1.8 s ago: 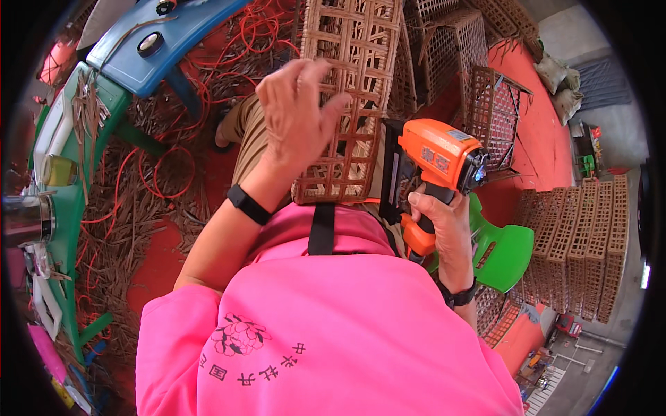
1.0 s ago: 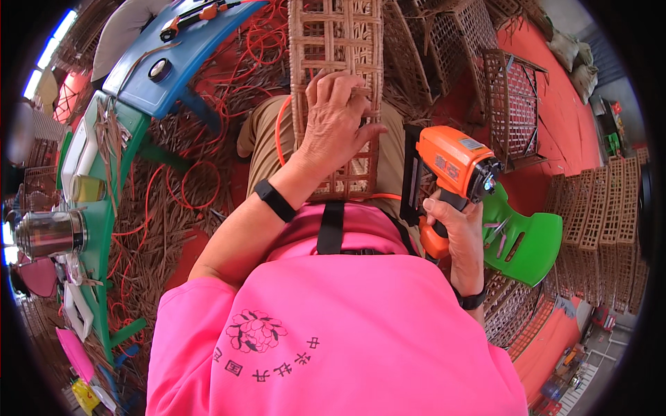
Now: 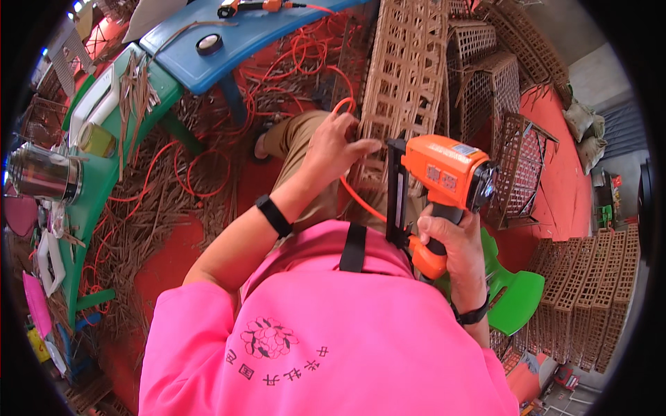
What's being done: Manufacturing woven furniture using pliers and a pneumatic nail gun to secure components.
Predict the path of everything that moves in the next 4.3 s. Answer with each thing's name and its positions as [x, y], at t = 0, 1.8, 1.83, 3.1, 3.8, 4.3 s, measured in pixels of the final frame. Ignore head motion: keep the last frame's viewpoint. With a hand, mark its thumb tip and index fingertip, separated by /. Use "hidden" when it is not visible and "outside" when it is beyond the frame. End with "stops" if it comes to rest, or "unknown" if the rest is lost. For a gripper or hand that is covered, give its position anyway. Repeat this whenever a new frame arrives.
orange pneumatic nail gun: [437, 187] [429, 126] [429, 126] [427, 115] [428, 115] [425, 120]
woven brown lattice panel: [406, 88] [403, 50] [401, 50] [398, 36] stops
left hand: [368, 142]/[354, 130] [368, 66]/[370, 76] [372, 78]/[375, 86] [381, 98]/[380, 88] [382, 95]/[383, 90] [383, 95]/[383, 93]
right hand: [422, 217]/[427, 213] [419, 141]/[427, 137] [419, 140]/[427, 136] [418, 121]/[425, 126] [414, 129]/[423, 123] [413, 132]/[421, 129]

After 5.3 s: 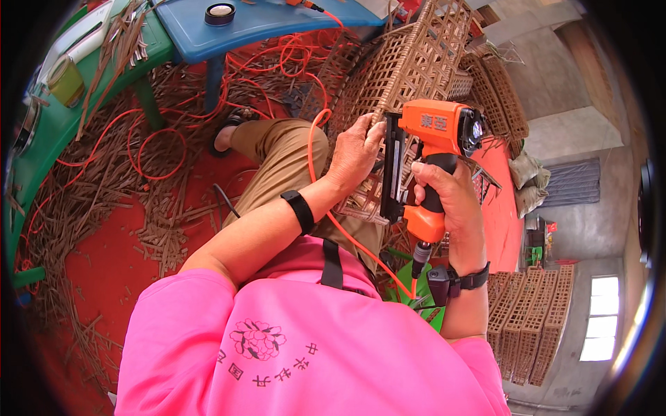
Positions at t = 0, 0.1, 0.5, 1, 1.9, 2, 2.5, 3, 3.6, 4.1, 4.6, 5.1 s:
orange pneumatic nail gun: [429, 152] [427, 153] [427, 153] [453, 230] [518, 231] [510, 206] [470, 168] [477, 167] [461, 204] [436, 215] [418, 168] [386, 180]
woven brown lattice panel: [416, 81] [415, 82] [413, 82] [400, 114] [404, 93] stops
left hand: [382, 125]/[378, 122] [381, 125]/[378, 123] [376, 122]/[379, 123] [376, 127]/[388, 86] [521, 229]/[492, 246] [505, 206]/[482, 225] [479, 154]/[466, 181] [485, 152]/[474, 177] [293, 67]/[299, 80] [121, 60]/[124, 65] [207, 46]/[204, 50] [169, 34]/[163, 41]
right hand: [417, 167]/[418, 158] [416, 166]/[416, 155] [415, 170]/[416, 160] [449, 239]/[449, 234] [519, 248]/[513, 227] [503, 213]/[499, 201] [461, 155]/[462, 155] [468, 152]/[469, 144] [469, 207]/[462, 191] [434, 215]/[444, 203] [414, 168]/[414, 168] [390, 182]/[385, 178]

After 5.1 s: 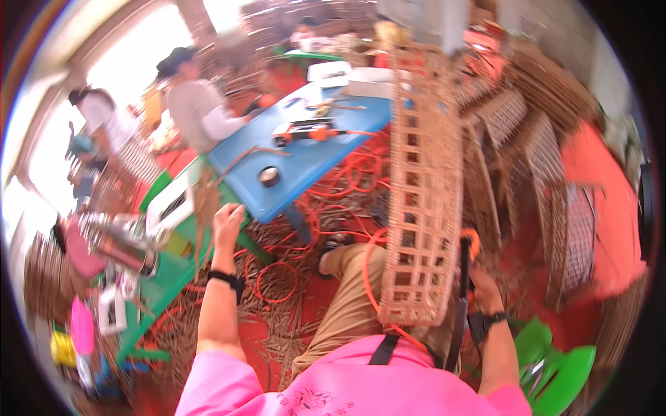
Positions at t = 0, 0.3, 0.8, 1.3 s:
left hand: [241, 207]/[240, 210] [234, 206]/[234, 209] [233, 208]/[233, 211] [217, 198]/[205, 199]
right hand: [470, 266]/[465, 263] [472, 264]/[469, 263] [490, 262]/[478, 262] [491, 275]/[484, 277]

